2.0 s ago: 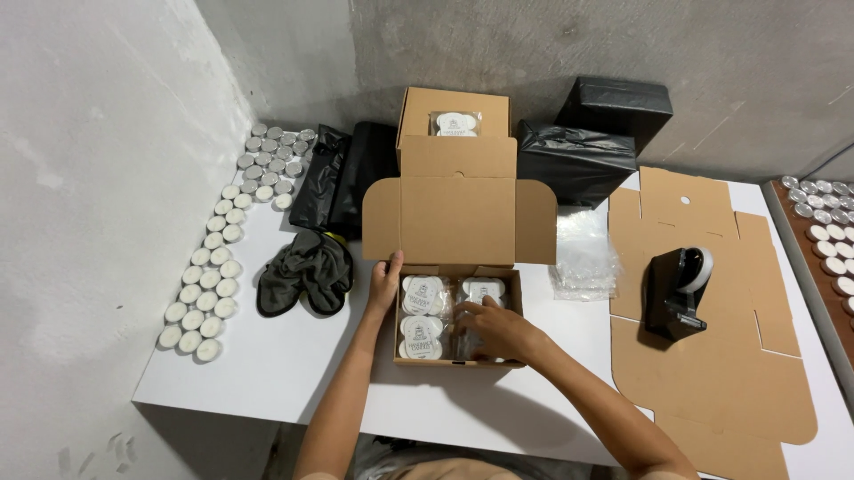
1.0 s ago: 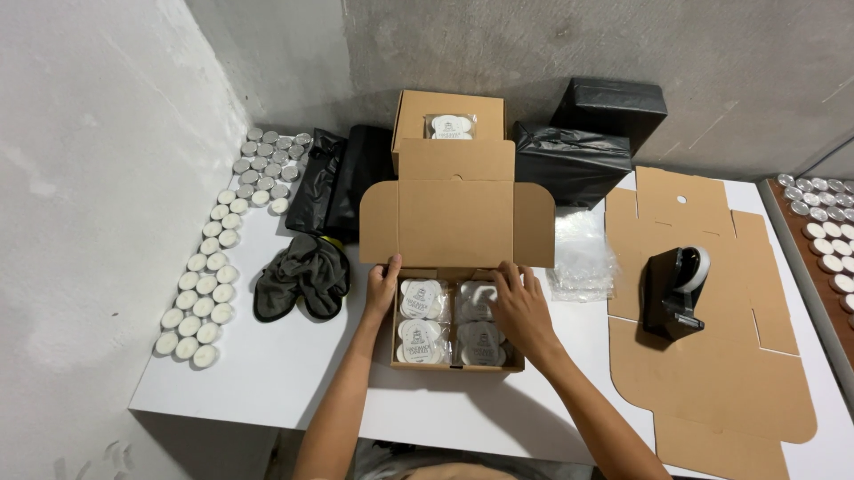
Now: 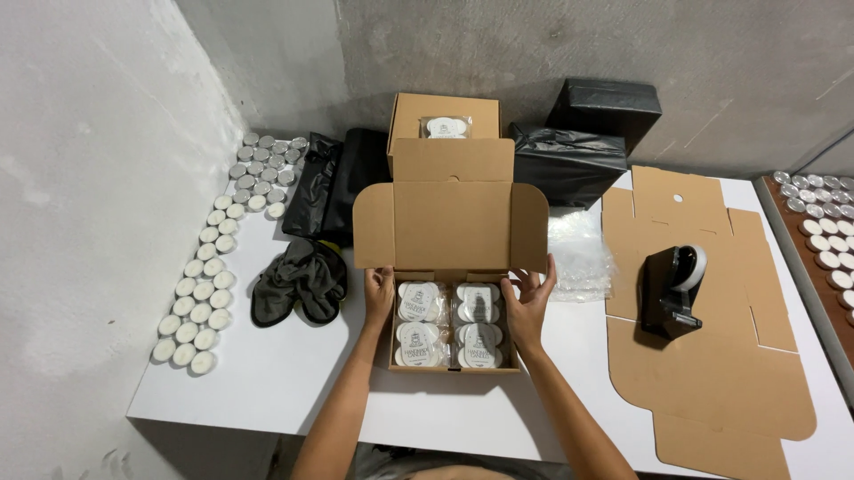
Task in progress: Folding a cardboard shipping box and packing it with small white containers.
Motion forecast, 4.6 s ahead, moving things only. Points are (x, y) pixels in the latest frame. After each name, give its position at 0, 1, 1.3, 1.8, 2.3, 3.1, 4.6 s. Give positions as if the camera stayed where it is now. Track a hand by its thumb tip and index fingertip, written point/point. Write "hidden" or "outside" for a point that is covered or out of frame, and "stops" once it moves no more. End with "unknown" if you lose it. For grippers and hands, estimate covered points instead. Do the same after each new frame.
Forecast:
brown cardboard mailer box: (454, 301) (457, 307) (458, 319) (460, 327) (473, 323) (488, 302) (492, 280)
left hand: (386, 266)/(387, 262) (389, 275)/(394, 259) (386, 290)/(400, 263) (374, 337)/(398, 281) (421, 336)/(413, 282) (437, 322)/(427, 289) (440, 306)/(426, 300)
right hand: (501, 282)/(551, 257) (517, 298)/(520, 266) (518, 287)/(520, 283) (535, 320)/(512, 288) (525, 353)/(533, 294) (548, 332)/(556, 308) (546, 314)/(562, 293)

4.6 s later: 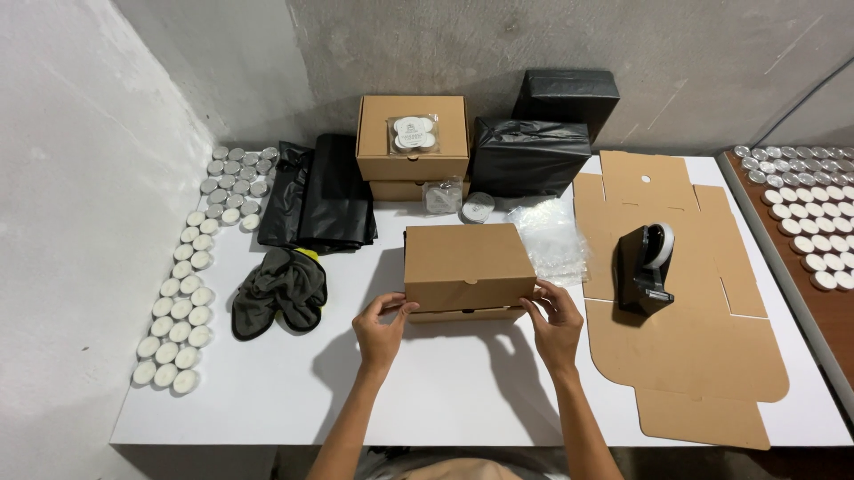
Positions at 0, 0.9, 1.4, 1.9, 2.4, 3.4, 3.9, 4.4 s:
left hand: (418, 302)/(404, 298) (422, 299)/(406, 294) (415, 294)/(406, 301) (411, 293)/(399, 310) (414, 295)/(402, 307) (393, 289)/(398, 257) (400, 294)/(407, 263) (397, 293)/(400, 261)
right hand: (523, 301)/(536, 279) (524, 293)/(533, 284) (528, 297)/(531, 297) (527, 294)/(530, 309) (521, 301)/(528, 300) (506, 308)/(523, 270) (497, 306)/(523, 268) (470, 292)/(466, 290)

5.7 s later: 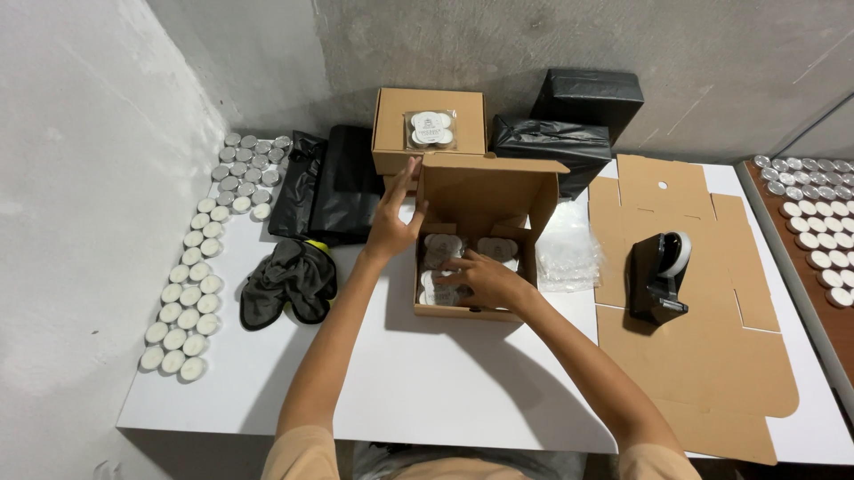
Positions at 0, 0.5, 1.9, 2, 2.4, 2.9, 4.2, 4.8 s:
brown cardboard mailer box: (476, 259) (477, 258) (475, 267) (476, 268) (476, 270) (479, 268) (477, 278) (480, 284)
left hand: (422, 198)/(414, 157) (420, 201)/(421, 166) (415, 214)/(415, 183) (416, 212)/(417, 190) (417, 224)/(412, 202) (419, 233)/(416, 206) (427, 259)/(434, 231) (382, 312)/(420, 246)
right hand: (460, 306)/(442, 283) (461, 307)/(433, 298) (453, 311)/(435, 295) (471, 302)/(461, 291) (544, 249)/(569, 212) (538, 251)/(559, 199) (506, 268)/(510, 250) (559, 345)/(542, 255)

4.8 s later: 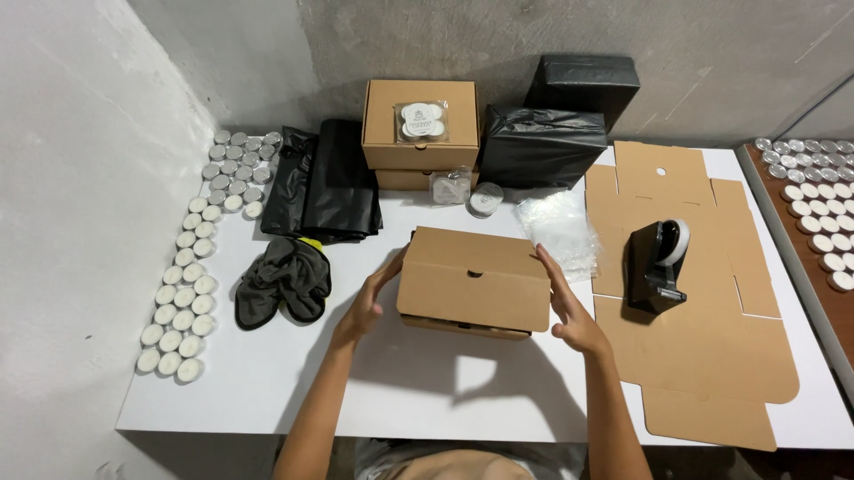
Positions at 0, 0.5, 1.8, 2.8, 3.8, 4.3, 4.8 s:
brown cardboard mailer box: (472, 281) (470, 279) (470, 279) (470, 280) (477, 307) (479, 312) (451, 332)
black tape dispenser: (657, 265) (657, 265) (657, 265) (657, 265) (660, 262) (666, 258) (558, 234)
left hand: (373, 313)/(411, 243) (415, 314)/(404, 262) (417, 299)/(416, 285) (413, 302)/(401, 267) (418, 319)/(411, 277) (419, 334)/(413, 288) (393, 364)/(396, 336)
right hand: (553, 341)/(537, 249) (522, 321)/(542, 280) (528, 315)/(541, 300) (515, 294)/(532, 269) (628, 284)/(686, 287) (654, 283)/(685, 282) (554, 265)/(580, 247)

